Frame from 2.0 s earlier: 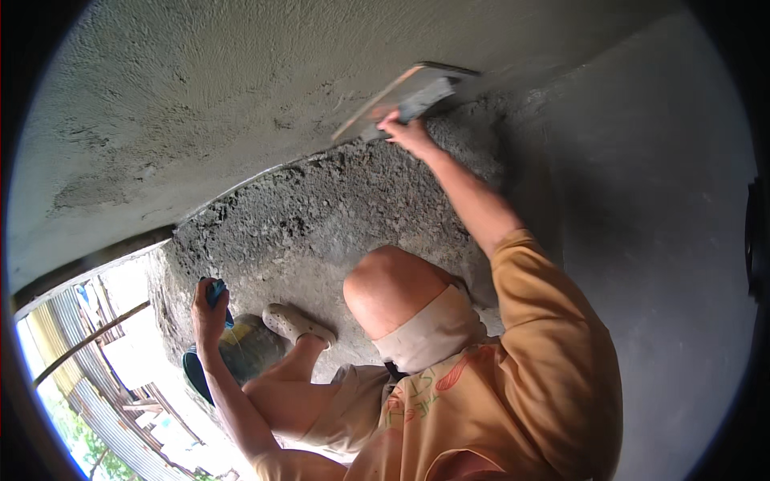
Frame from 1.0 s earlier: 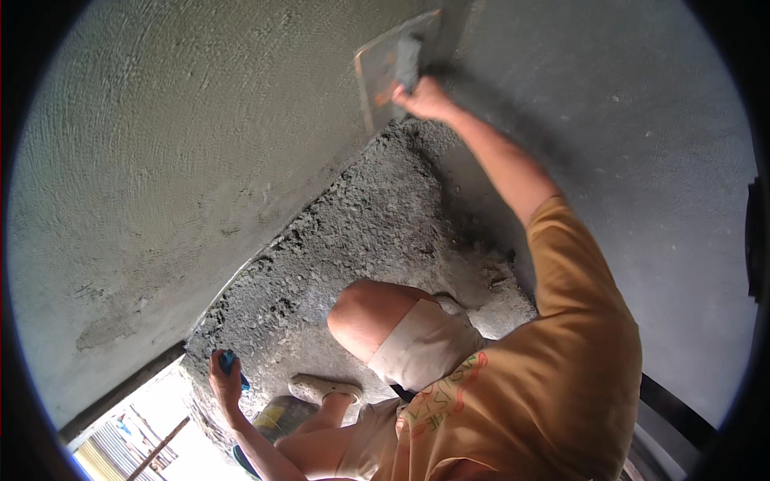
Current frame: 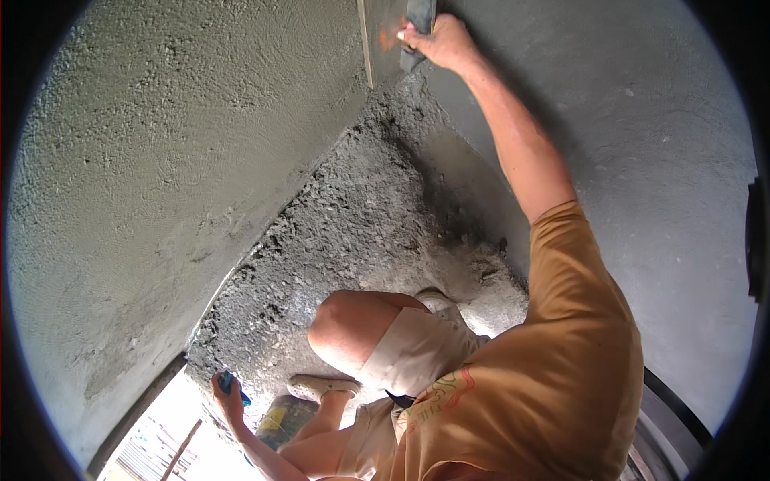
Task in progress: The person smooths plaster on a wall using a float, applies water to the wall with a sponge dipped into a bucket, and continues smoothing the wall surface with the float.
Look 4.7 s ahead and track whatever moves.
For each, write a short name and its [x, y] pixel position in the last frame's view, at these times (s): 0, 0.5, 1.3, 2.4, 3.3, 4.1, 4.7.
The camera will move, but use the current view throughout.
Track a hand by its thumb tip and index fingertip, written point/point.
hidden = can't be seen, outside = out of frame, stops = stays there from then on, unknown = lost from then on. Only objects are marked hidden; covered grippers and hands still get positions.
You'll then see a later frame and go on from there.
rectangular plastering float: [395, 26] [353, 81] [367, 66] [311, 146] [343, 78] [322, 125] [339, 46]
blue sponge: [229, 384] [224, 380] [227, 385] [230, 372] [221, 369] [226, 368] [230, 376]
left hand: [233, 380]/[224, 374] [229, 376]/[220, 370] [233, 380]/[223, 372] [237, 370]/[226, 362] [228, 367]/[217, 357] [233, 366]/[222, 357] [238, 374]/[228, 366]
right hand: [399, 34]/[407, 30] [346, 102]/[353, 105] [372, 79]/[382, 79] [319, 145]/[317, 150] [348, 76]/[343, 83] [335, 123]/[326, 133] [347, 46]/[342, 55]

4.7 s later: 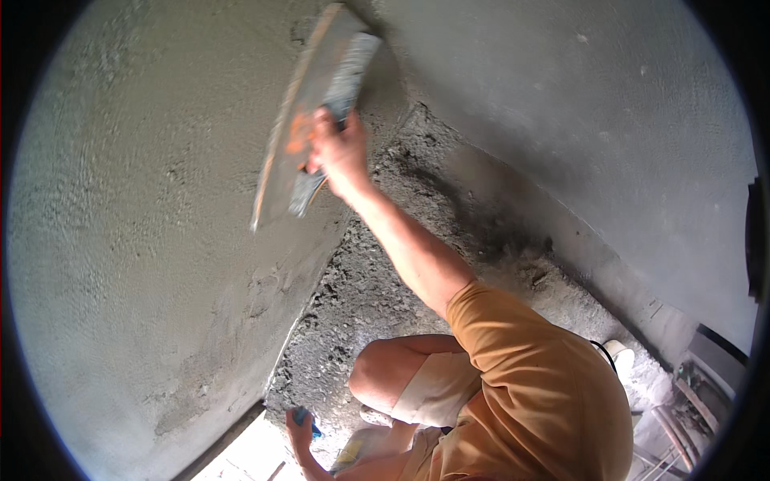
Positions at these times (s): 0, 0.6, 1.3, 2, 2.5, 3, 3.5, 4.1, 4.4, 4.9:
rectangular plastering float: [313, 114] outside [369, 76] [371, 81] [324, 53] [371, 76] [172, 225] [132, 101] [231, 268] [305, 35]
blue sponge: [302, 417] [298, 409] [305, 420] [309, 414] [298, 408] [302, 420] [291, 397] [290, 401] [294, 395] [293, 386]
left hand: [309, 415]/[299, 409] [304, 407]/[293, 401] [311, 420]/[302, 414] [315, 413]/[306, 409] [306, 407]/[296, 401] [307, 419]/[298, 414] [297, 396]/[284, 389] [297, 399]/[286, 394] [300, 393]/[289, 386] [299, 387]/[289, 380]
right hand: [318, 113]/[320, 121] outside [366, 86]/[377, 89] [373, 98]/[382, 100] outside [372, 92]/[376, 101] [193, 279]/[210, 268] [88, 117]/[132, 125] [249, 290]/[262, 280] outside

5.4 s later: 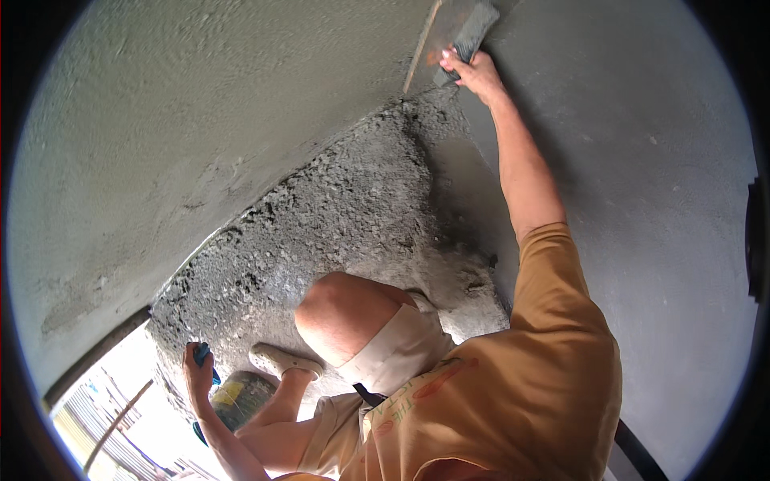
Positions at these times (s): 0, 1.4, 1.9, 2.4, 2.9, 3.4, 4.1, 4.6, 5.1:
rectangular plastering float: [451, 41] [266, 136] [198, 193] [391, 4] [269, 118] outside [323, 77] outside hidden
blue sponge: [203, 355] [195, 338] [200, 347] [192, 333] [201, 340] [195, 332] [191, 332] [193, 319] [192, 310]
left hand: [207, 353]/[199, 344] [199, 340]/[188, 328] [206, 346]/[196, 336] [198, 333]/[189, 323] [209, 340]/[200, 329] [203, 334]/[193, 322] [197, 334]/[186, 323] [200, 319]/[188, 308] [196, 317]/[188, 306]
right hand: [442, 52]/[445, 54] [251, 186]/[255, 187] [226, 221]/[234, 224] outside [261, 158]/[260, 157] outside [335, 104]/[344, 111] [467, 1]/[466, 16] unknown

